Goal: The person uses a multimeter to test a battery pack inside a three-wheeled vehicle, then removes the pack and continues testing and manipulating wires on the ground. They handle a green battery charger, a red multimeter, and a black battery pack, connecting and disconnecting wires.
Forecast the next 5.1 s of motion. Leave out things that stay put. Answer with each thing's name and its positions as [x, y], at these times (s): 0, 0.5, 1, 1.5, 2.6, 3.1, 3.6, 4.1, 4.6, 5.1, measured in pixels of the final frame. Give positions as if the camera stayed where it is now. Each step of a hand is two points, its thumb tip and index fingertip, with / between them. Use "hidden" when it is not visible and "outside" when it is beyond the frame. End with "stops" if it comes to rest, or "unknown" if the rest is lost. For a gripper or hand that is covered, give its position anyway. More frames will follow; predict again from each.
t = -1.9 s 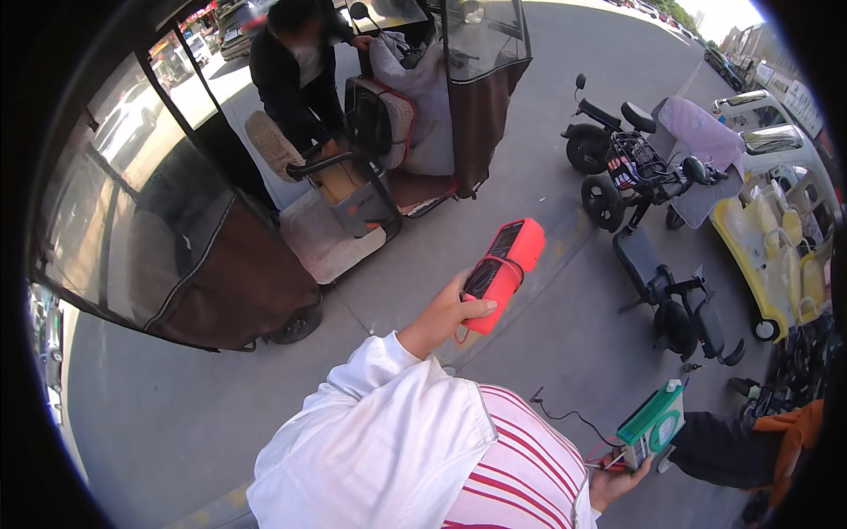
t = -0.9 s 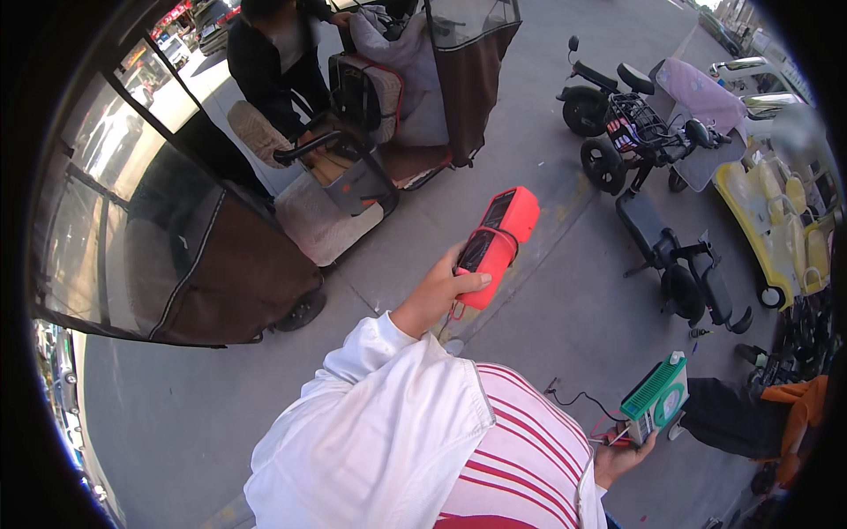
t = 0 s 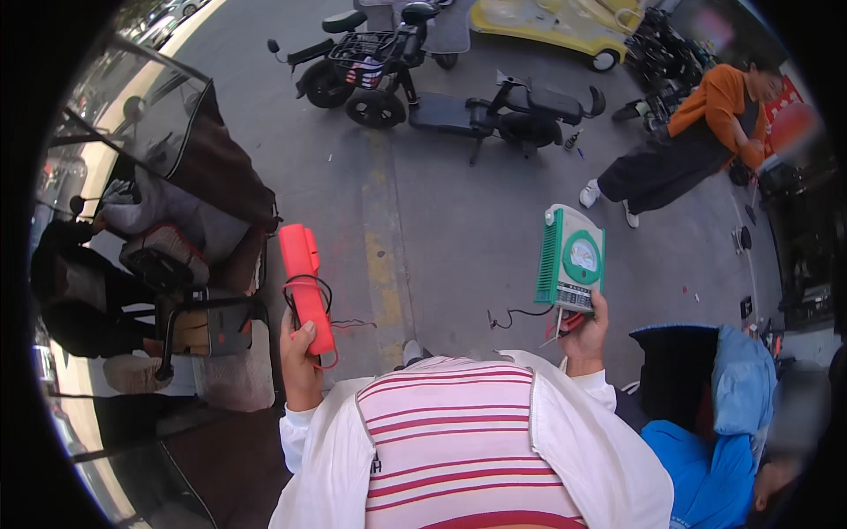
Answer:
red multimeter: [306, 287] [399, 179] [568, 153] [655, 158] [748, 175] [770, 215] [790, 262] [801, 290] [797, 325] [796, 313]
green and white battery tester with dial: [572, 259] [584, 301] [647, 327] [682, 307] [746, 287] [759, 312] [759, 329] [769, 345] [770, 293] [761, 226]
left hand: [311, 326]/[306, 297] [383, 195]/[393, 192] [560, 162]/[554, 158] [637, 175]/[648, 138] [745, 165]/[749, 185] [771, 205]/[768, 226] [790, 259]/[789, 271] [803, 285]/[799, 297] [799, 319]/[795, 331] [798, 311]/[794, 314]
right hand: [598, 289]/[579, 286] [594, 335]/[580, 327] [643, 355]/[635, 346] [681, 328]/[672, 318] [744, 295]/[740, 290] [758, 312]/[755, 309] [759, 322]/[757, 321] [769, 337]/[767, 337] [770, 278]/[768, 282] [761, 216]/[760, 222]

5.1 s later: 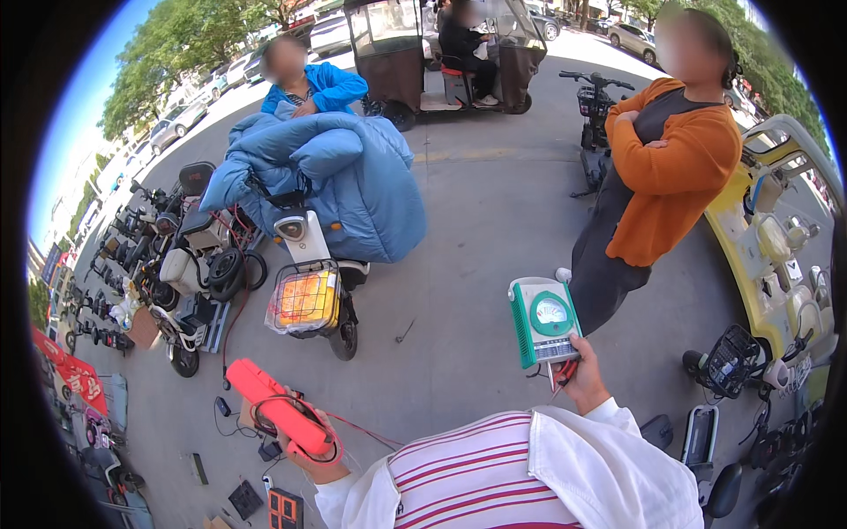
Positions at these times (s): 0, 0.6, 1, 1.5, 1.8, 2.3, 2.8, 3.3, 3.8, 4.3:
red multimeter: [278, 406] [320, 432] [324, 478] [333, 490] [347, 489] [339, 509] outside outside outside outside
green and white battery tester with dial: [545, 320] [569, 312] [549, 304] [557, 308] [565, 311] [555, 315] [452, 320] [313, 347] [212, 363] [166, 389]
left hand: [276, 421]/[285, 389] [316, 451]/[321, 420] [325, 495]/[321, 454] [339, 511]/[328, 469] [348, 509]/[340, 465] [346, 525]/[335, 481] outside outside outside outside
right hand: [574, 335]/[561, 342] [597, 323]/[584, 330] [581, 311]/[567, 321] [587, 317]/[574, 325] [598, 318]/[583, 328] [587, 316]/[573, 329] [486, 314]/[474, 327] [334, 337]/[330, 350] [220, 347]/[223, 359] [167, 375]/[171, 385]

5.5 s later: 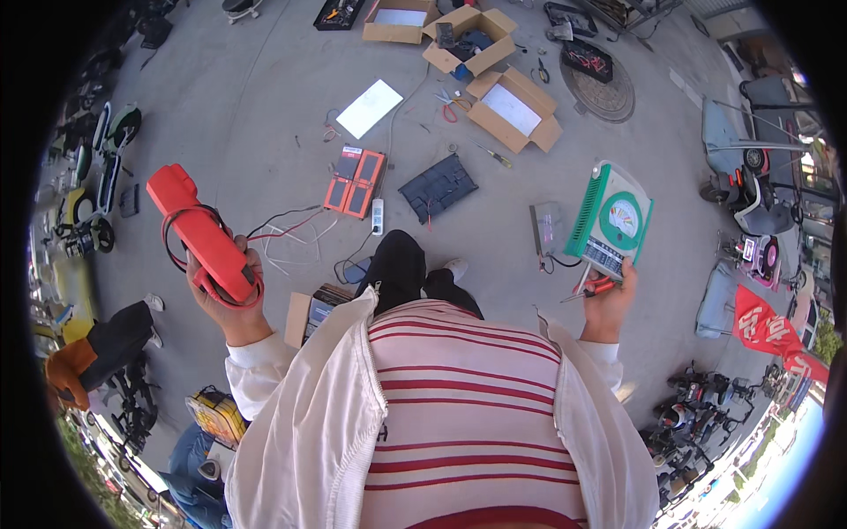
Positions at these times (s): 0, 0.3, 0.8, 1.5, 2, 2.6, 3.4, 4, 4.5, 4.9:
red multimeter: [203, 234] [241, 285] [386, 386] [492, 451] [516, 477] [561, 380] [504, 365] [513, 311] [484, 282] [473, 278]
green and white battery tester with dial: [611, 221] [546, 122] [416, 109] [402, 259] [396, 205] [391, 56] [414, 240] [434, 273] [429, 263] [428, 264]
left hand: [191, 255]/[210, 217] [247, 324]/[255, 307] [396, 395]/[387, 366] [506, 451]/[482, 431] [519, 469]/[492, 450] [539, 399]/[506, 374] [516, 380]/[505, 365] [513, 318]/[518, 315] [489, 286]/[491, 286] [435, 322]/[434, 325]
right hand: [626, 260]/[610, 254] [581, 139]/[570, 144] [448, 85]/[447, 99] [414, 224]/[424, 231] [419, 163]/[429, 177] [420, 21]/[424, 38] [425, 216]/[430, 221] [440, 268]/[445, 268] [441, 261]/[449, 254] [390, 234]/[396, 232]

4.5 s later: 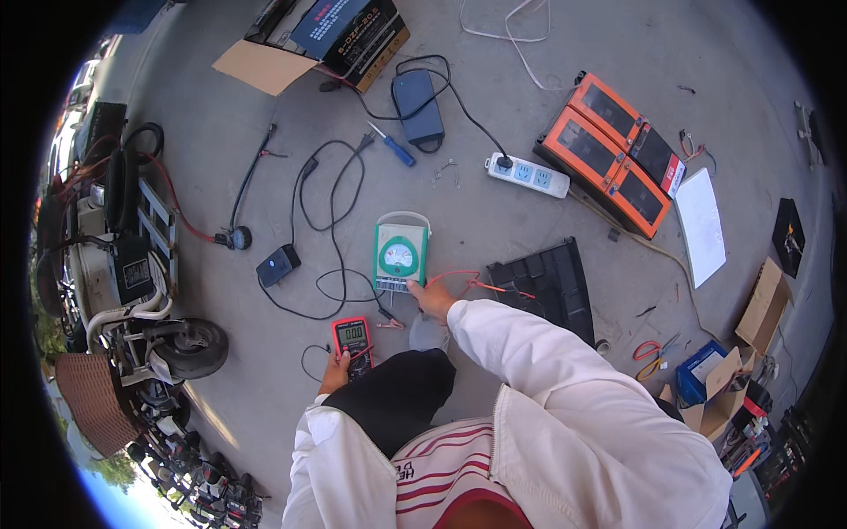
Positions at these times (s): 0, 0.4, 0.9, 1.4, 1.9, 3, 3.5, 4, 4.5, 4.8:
black charger plug with cord: [504, 163] [504, 163] [504, 163] [504, 163] [504, 163] [468, 162] [410, 97] [385, 160] [456, 190] [456, 190]
left hand: [346, 353]/[347, 351] [274, 266]/[270, 262] unknown
right hand: [399, 288]/[411, 299] [487, 204]/[485, 216] [543, 215]/[546, 217] [555, 142]/[590, 74] [564, 129]/[570, 81] [506, 178]/[507, 167] [515, 174]/[513, 165] [603, 259]/[603, 243] [781, 250]/[790, 236] [615, 260]/[618, 253]

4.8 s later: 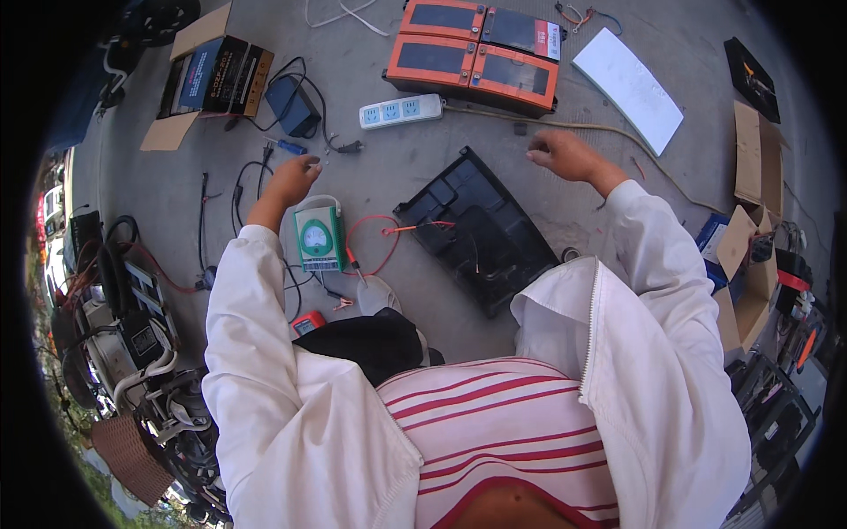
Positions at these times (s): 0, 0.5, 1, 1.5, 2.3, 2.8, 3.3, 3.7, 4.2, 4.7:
green and white battery tester with dial: [318, 237] [318, 237] [318, 237] [318, 237] [318, 237] [318, 237] [318, 237] [318, 237] [316, 223] [291, 223]
black plastic battery case lid: [475, 230] [477, 227] [485, 214] [483, 216] [468, 211] stops
left hand: [320, 170]/[317, 163] [407, 237]/[416, 216] [401, 216]/[406, 198] [442, 222]/[474, 216] [457, 223]/[462, 196] [303, 222]/[295, 198] [133, 332]/[117, 291] [212, 281]/[209, 265] [341, 246]/[295, 215] [313, 211]/[283, 193]
right hand: [533, 152]/[538, 146] [525, 216]/[527, 211] [572, 158]/[578, 155] [602, 257]/[601, 251] [609, 169]/[620, 166] [545, 125]/[548, 118] [461, 216]/[452, 211] [420, 285]/[403, 265] [437, 224]/[430, 212] [511, 203]/[508, 194]

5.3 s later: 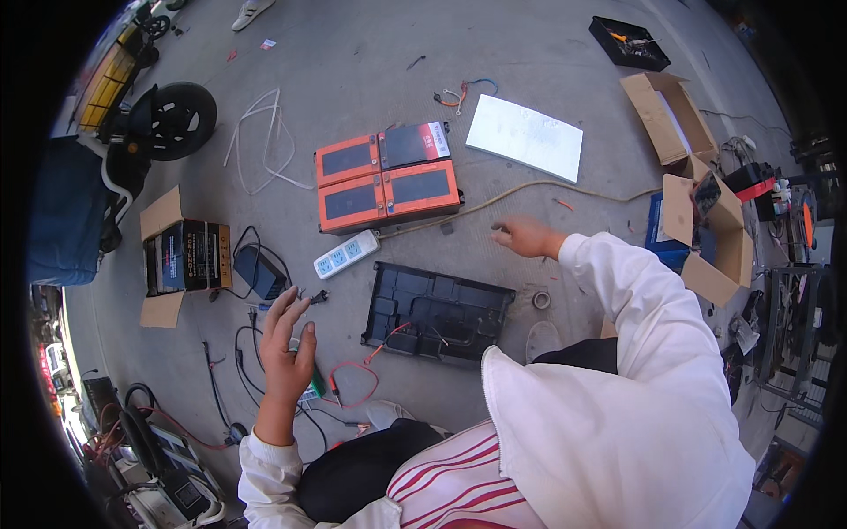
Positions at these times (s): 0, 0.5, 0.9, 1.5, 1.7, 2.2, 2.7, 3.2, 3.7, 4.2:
open cardboard box with white sheet inside: [675, 306] [675, 306] [675, 306] [659, 348] [668, 351] [648, 301] stops
left hand: [306, 325]/[304, 299] [278, 368]/[285, 356] [308, 360]/[317, 350] [308, 361]/[316, 349] [310, 362]/[318, 350] [332, 359]/[336, 345] [333, 387]/[317, 354] [352, 384]/[347, 347] [423, 267]/[430, 252] [488, 280]/[499, 271]
right hand: [495, 240]/[496, 232] [571, 161]/[569, 159] [553, 259]/[551, 255] [599, 324]/[601, 326] [610, 318]/[612, 320] [549, 268]/[548, 262] [521, 281]/[517, 273] [568, 301]/[568, 293] [550, 435]/[560, 429] [562, 389]/[569, 380]

